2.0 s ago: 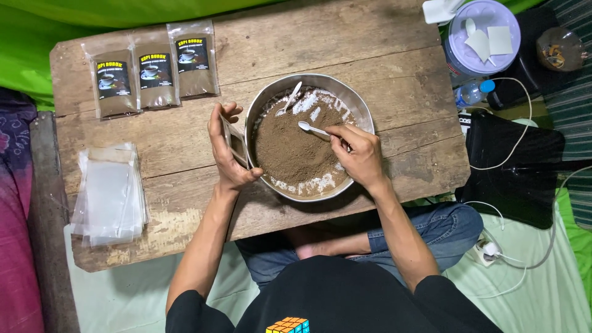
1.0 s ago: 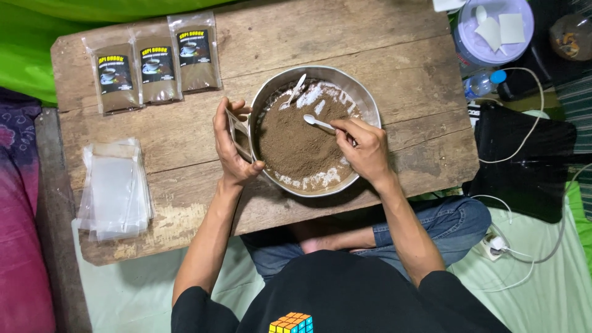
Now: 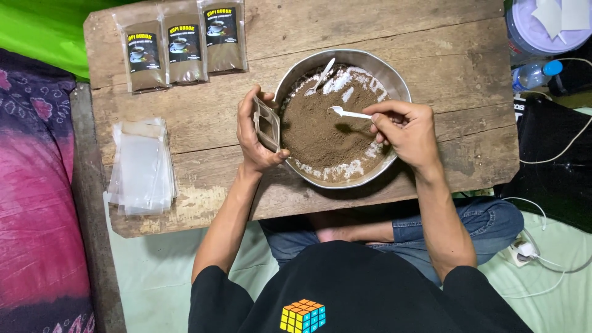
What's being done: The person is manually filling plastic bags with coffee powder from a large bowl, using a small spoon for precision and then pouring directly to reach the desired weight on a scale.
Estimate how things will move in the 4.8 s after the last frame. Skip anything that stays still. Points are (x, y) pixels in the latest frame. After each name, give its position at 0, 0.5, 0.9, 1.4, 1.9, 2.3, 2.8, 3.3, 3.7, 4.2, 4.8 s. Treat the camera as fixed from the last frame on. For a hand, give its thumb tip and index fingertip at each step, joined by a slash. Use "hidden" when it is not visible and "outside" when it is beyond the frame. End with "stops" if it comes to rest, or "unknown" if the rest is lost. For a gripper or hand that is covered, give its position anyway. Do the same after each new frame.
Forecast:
small white plastic spoon: (354, 115) (305, 123) (282, 123) (347, 120) (356, 121) (351, 110) (298, 108) (311, 101) (346, 105) (342, 118) (338, 108)
left hand: (298, 152)/(258, 86) (298, 154)/(260, 91) (298, 155)/(261, 92) (297, 154)/(261, 92) (298, 154)/(260, 89) (295, 152)/(258, 90) (293, 147)/(261, 88) (290, 148)/(260, 90) (283, 140)/(255, 77) (292, 149)/(259, 82) (287, 148)/(263, 89)
right hand: (376, 117)/(367, 109) (335, 122)/(325, 115) (306, 134)/(295, 126) (367, 124)/(356, 122) (373, 125)/(362, 124) (372, 111)/(360, 107) (325, 104)/(316, 98) (340, 107)/(327, 103) (367, 101)/(354, 101) (357, 116)/(350, 114) (359, 104)/(352, 100)

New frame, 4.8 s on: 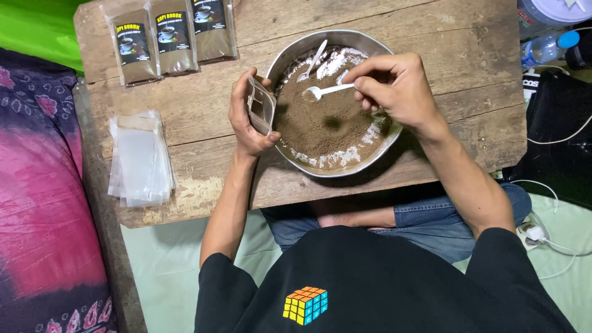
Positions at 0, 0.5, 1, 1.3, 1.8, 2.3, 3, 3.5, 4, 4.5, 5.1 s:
small white plastic spoon: (332, 89) (276, 104) (342, 91) (341, 94) (341, 91) (284, 97) (344, 82) (345, 86) (344, 89) (344, 91) (340, 96)
open clear plastic pouch: (261, 106) (260, 109) (262, 107) (262, 106) (262, 108) (264, 107) (235, 109) (244, 105) (250, 103) (251, 102) (255, 104)
left hand: (280, 133)/(253, 71) (288, 136)/(253, 72) (287, 137)/(256, 71) (287, 137)/(256, 70) (287, 136)/(255, 71) (290, 136)/(259, 72) (240, 130)/(203, 59) (276, 132)/(226, 65) (280, 136)/(235, 58) (284, 138)/(240, 58) (284, 138)/(247, 61)
right hand: (354, 84)/(346, 79) (307, 106)/(295, 105) (360, 92)/(352, 91) (358, 93)/(348, 91) (365, 90)/(353, 83) (311, 105)/(297, 97) (367, 87)/(356, 84) (369, 89)/(356, 85) (363, 92)/(353, 88) (362, 94)/(352, 90) (358, 101)/(350, 96)

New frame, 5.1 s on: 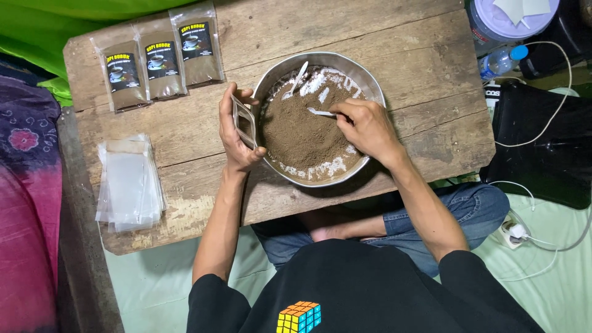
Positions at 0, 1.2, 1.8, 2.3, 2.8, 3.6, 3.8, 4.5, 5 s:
small white plastic spoon: (324, 113) (326, 114) (327, 113) (327, 113) (319, 107) (303, 103) (326, 102) (322, 106) (318, 105)
open clear plastic pouch: (245, 123) (248, 122) (248, 122) (249, 122) (249, 124) (247, 123) (224, 128) (233, 123) (239, 124)
left hand: (274, 153)/(236, 85) (274, 149)/(240, 88) (273, 150)/(240, 89) (274, 151)/(241, 89) (276, 149)/(241, 90) (276, 149)/(239, 91) (263, 151)/(197, 88) (270, 143)/(215, 88) (273, 147)/(228, 89)
right hand: (341, 117)/(333, 112) (342, 117)/(333, 114) (344, 115)/(333, 113) (344, 115)/(335, 113) (340, 108)/(328, 102) (331, 113)/(317, 108) (349, 108)/(336, 103) (336, 107)/(326, 106) (340, 103)/(331, 97)

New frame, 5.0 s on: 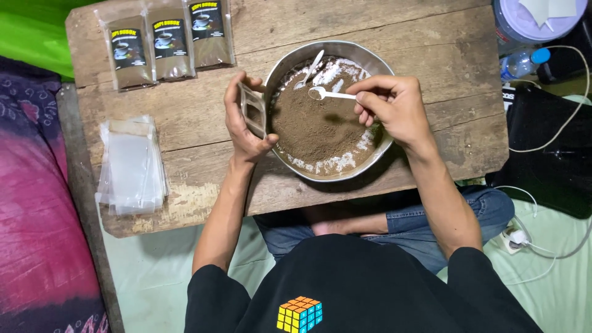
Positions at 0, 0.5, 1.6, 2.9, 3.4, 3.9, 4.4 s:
small white plastic spoon: (336, 95) (278, 104) (349, 106) (280, 102) (317, 88) (357, 105) (351, 111)
right hand: (359, 94)/(351, 88) (304, 112)/(290, 109) (366, 109)/(356, 107) (308, 110)/(291, 104) (347, 110)/(333, 98) (372, 108)/(361, 106) (365, 114)/(356, 112)

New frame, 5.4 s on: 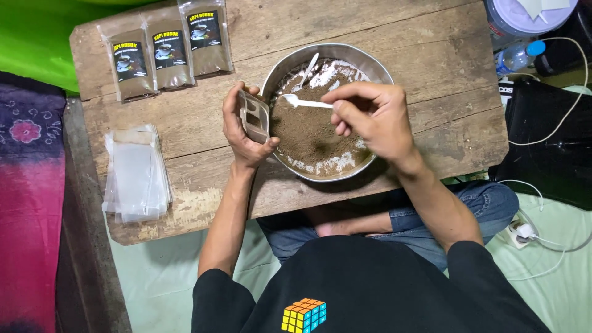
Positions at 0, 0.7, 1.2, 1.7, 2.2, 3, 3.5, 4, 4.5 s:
small white plastic spoon: (313, 104) (331, 91) (341, 92) (346, 90) (298, 104) (339, 95) (338, 104) (341, 97) (280, 109)
open clear plastic pouch: (254, 117) (250, 117) (245, 119) (243, 121) (253, 119) (241, 118) (248, 117) (243, 113) (253, 119)
left hand: (287, 140)/(242, 84) (282, 140)/(237, 85) (283, 143)/(224, 80) (286, 148)/(216, 82) (283, 141)/(239, 87) (277, 143)/(220, 80) (282, 133)/(233, 82) (284, 143)/(217, 78) (285, 138)/(236, 85)
right hand: (336, 103)/(326, 97) (355, 98)/(341, 92) (360, 90)/(349, 89) (365, 91)/(356, 89) (326, 100)/(314, 95) (361, 96)/(350, 89) (354, 106)/(345, 105) (364, 97)/(352, 92) (310, 108)/(295, 104)

